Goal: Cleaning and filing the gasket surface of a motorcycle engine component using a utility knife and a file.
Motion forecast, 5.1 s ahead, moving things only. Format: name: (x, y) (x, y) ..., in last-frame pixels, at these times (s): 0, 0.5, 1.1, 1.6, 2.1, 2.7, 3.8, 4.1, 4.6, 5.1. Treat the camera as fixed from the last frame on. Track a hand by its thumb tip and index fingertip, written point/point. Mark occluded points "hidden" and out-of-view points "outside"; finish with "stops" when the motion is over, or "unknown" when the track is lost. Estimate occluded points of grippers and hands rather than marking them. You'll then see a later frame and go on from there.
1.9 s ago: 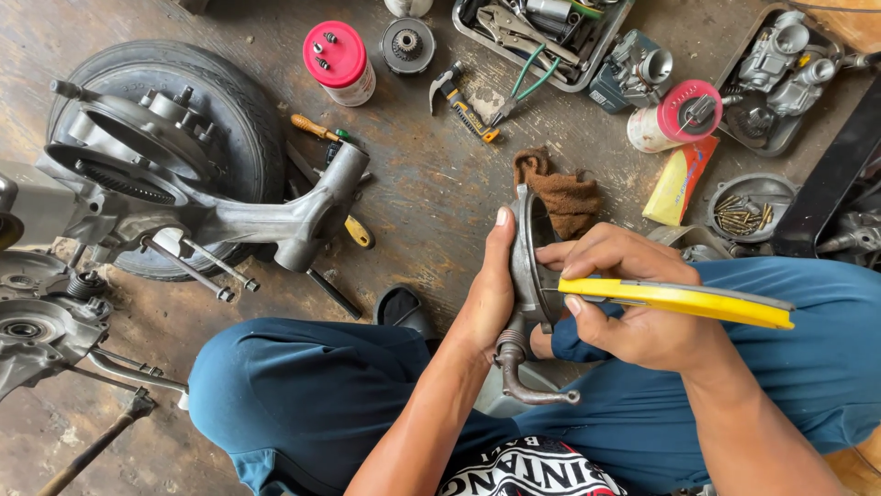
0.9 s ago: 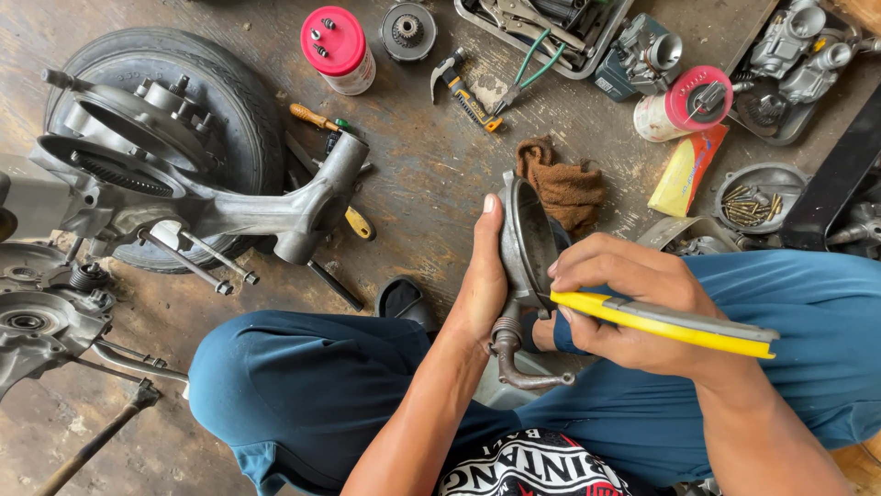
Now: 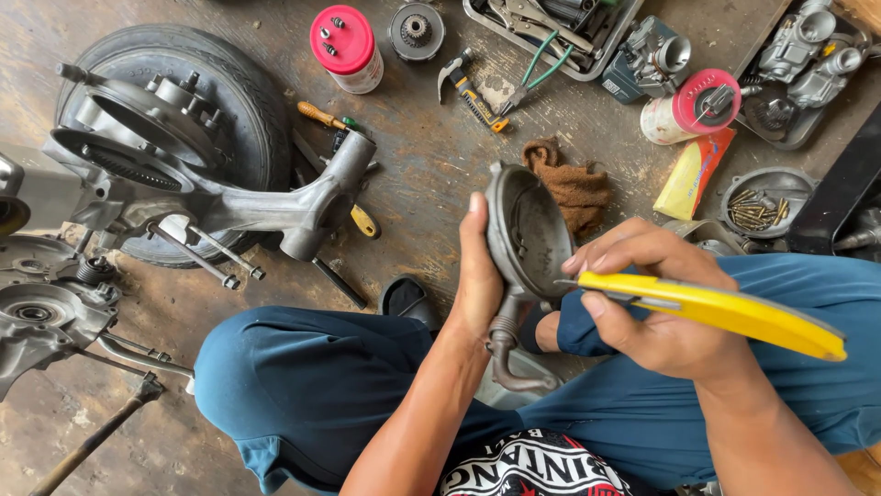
round grey metal engine cover with lever: (529, 241) (514, 238) (508, 231) (505, 230) (505, 233) (506, 233) (506, 238) (508, 245) (492, 232) (483, 230)
yellow utility knife: (706, 307) (731, 297) (668, 367) (653, 361) (648, 363) (622, 367) (704, 319) (694, 338) (715, 294) (676, 303)
left hand: (474, 201)/(537, 202) (440, 207)/(531, 197) (424, 220)/(474, 187) (424, 217)/(472, 191) (423, 220)/(473, 194) (425, 227)/(476, 199) (422, 222)/(488, 192) (423, 229)/(483, 195) (414, 218)/(488, 191) (404, 213)/(484, 186)
right hand: (586, 302)/(604, 271) (610, 284)/(628, 255) (562, 318)/(598, 308) (551, 314)/(586, 308) (545, 314)/(581, 312) (527, 322)/(562, 311) (597, 288)/(619, 260) (588, 310)/(613, 276) (600, 273)/(621, 240) (564, 296)/(590, 264)

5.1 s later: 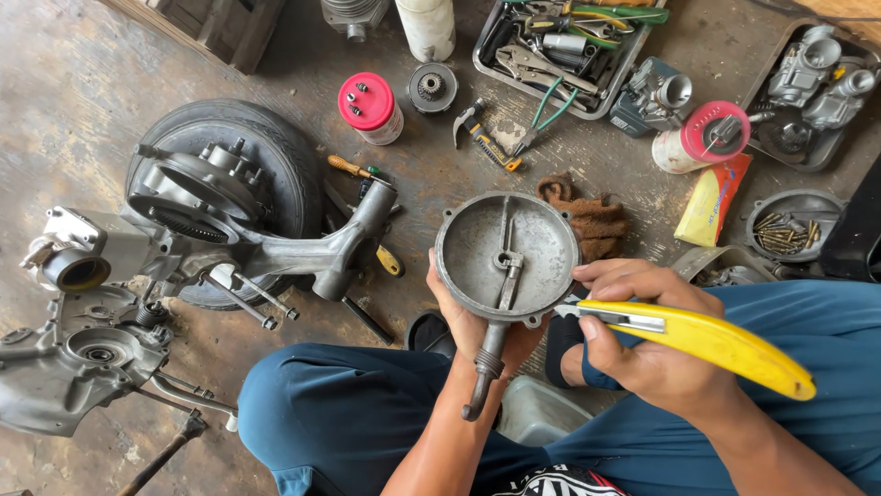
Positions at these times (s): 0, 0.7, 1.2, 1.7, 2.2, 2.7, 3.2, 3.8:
round grey metal engine cover with lever: (507, 263) (515, 264) (515, 265) (515, 263) (528, 258) (540, 264) (547, 263) (552, 257)
yellow utility knife: (695, 333) (697, 318) (701, 287) (694, 306) (731, 299) (697, 324) (690, 331) (661, 347)
left hand: (432, 249)/(506, 222) (458, 244)/(528, 221) (466, 242)/(537, 224) (459, 252)/(552, 237) (457, 245)/(519, 225) (484, 253)/(557, 249) (491, 258)/(559, 251) (492, 257)/(554, 252)
right hand: (584, 327)/(606, 296) (593, 310)/(622, 287) (606, 286)/(625, 269) (591, 308)/(606, 284) (624, 289)/(647, 263) (595, 295)/(632, 275) (592, 287)/(634, 276) (566, 302)/(592, 292)

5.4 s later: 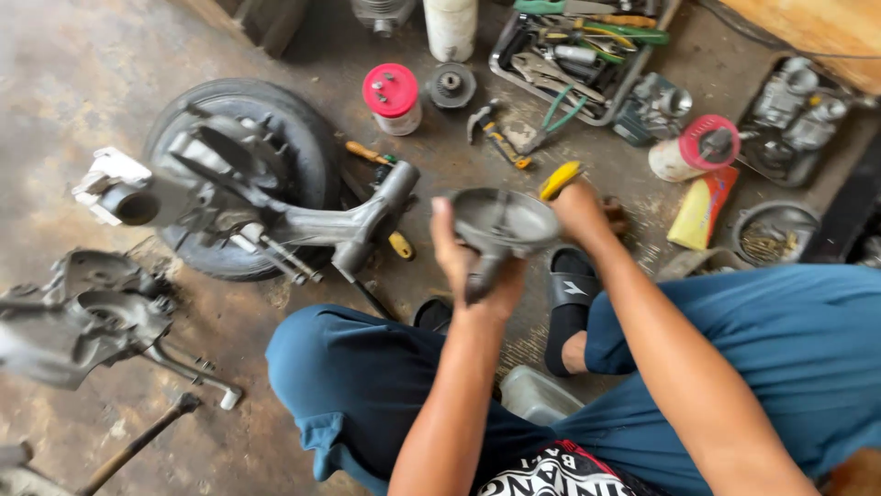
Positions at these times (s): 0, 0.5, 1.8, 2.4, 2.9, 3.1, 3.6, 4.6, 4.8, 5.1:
round grey metal engine cover with lever: (502, 226) (542, 216) (486, 178) (500, 176) (489, 177) (492, 179) (478, 178) stops
yellow utility knife: (560, 180) hidden (543, 260) hidden hidden hidden hidden hidden hidden hidden
flat metal file with black and yellow handle: hidden hidden (602, 132) (550, 169) (534, 183) (531, 180) (523, 185) (523, 184) (526, 168) (526, 168)
left hand: (437, 206)/(473, 200) (480, 179)/(520, 183) (415, 155)/(465, 156) (429, 164)/(477, 149) (421, 167)/(464, 143) (423, 169)/(469, 147) (414, 170)/(457, 141) (418, 176)/(458, 154) stops
right hand: (555, 195)/(562, 192) (531, 201)/(535, 192) (589, 176)/(608, 149) (560, 249)/(574, 185) (550, 252)/(552, 198) (548, 250)/(549, 197) (543, 255)/(542, 203) (537, 248)/(537, 197) stops

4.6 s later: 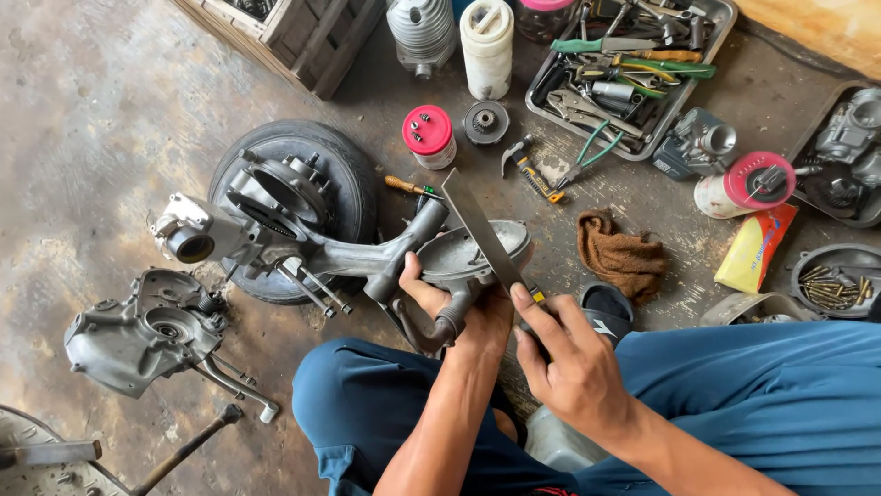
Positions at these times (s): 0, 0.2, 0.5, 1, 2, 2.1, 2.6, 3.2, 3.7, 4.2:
flat metal file with black and yellow handle: (504, 269) (506, 253) (506, 253) (507, 251) (505, 247) (501, 261) (500, 238) (506, 246) (514, 232) (501, 246)
left hand: (408, 260)/(449, 231) (410, 261)/(450, 234) (411, 263)/(448, 236) (410, 265)/(438, 236) (409, 265)/(432, 237) (409, 265)/(434, 240) (411, 263)/(436, 232) (410, 266)/(436, 237) stops
right hand: (526, 329)/(516, 284) (525, 327)/(519, 280) (526, 325)/(519, 280) (527, 327)/(522, 279) (522, 328)/(518, 276) (520, 335)/(516, 284) (520, 323)/(517, 273) (522, 325)/(517, 277) (525, 315)/(523, 265) (521, 322)/(517, 272)

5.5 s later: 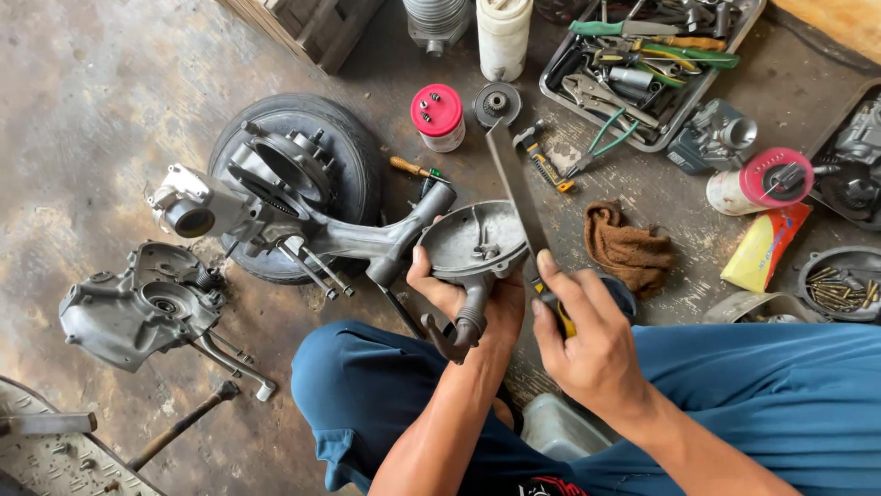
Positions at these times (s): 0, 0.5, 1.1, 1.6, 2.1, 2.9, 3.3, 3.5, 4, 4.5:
flat metal file with black and yellow handle: (530, 222) (518, 248) (536, 237) (528, 245) (527, 250) (535, 244) (551, 228) (531, 256) (550, 237) (534, 260)
left hand: (417, 253)/(445, 222) (413, 256)/(442, 218) (415, 256)/(442, 214) (414, 253)/(445, 211) (413, 254)/(448, 214) (415, 249)/(461, 209) (418, 247)/(460, 208) (414, 250)/(459, 204) stops
right hand: (536, 310)/(537, 258) (532, 323)/(535, 273) (539, 319)/(544, 265) (537, 322)/(542, 268) (535, 328)/(539, 275) (545, 326)/(550, 273) (549, 321)/(558, 265) (545, 334)/(551, 280) (549, 328)/(560, 271) (548, 335)/(552, 283)

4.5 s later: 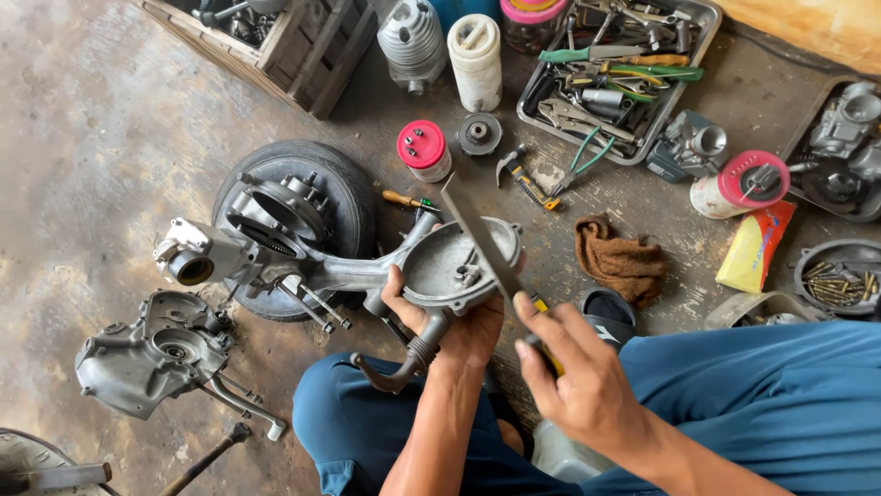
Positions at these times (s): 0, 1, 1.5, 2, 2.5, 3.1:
flat metal file with black and yellow handle: (504, 274) (515, 254) (518, 256) (516, 247) (507, 267) (518, 261)
left hand: (393, 269)/(436, 224) (391, 268)/(449, 228) (395, 265)/(463, 227) (395, 267)/(461, 231) stops

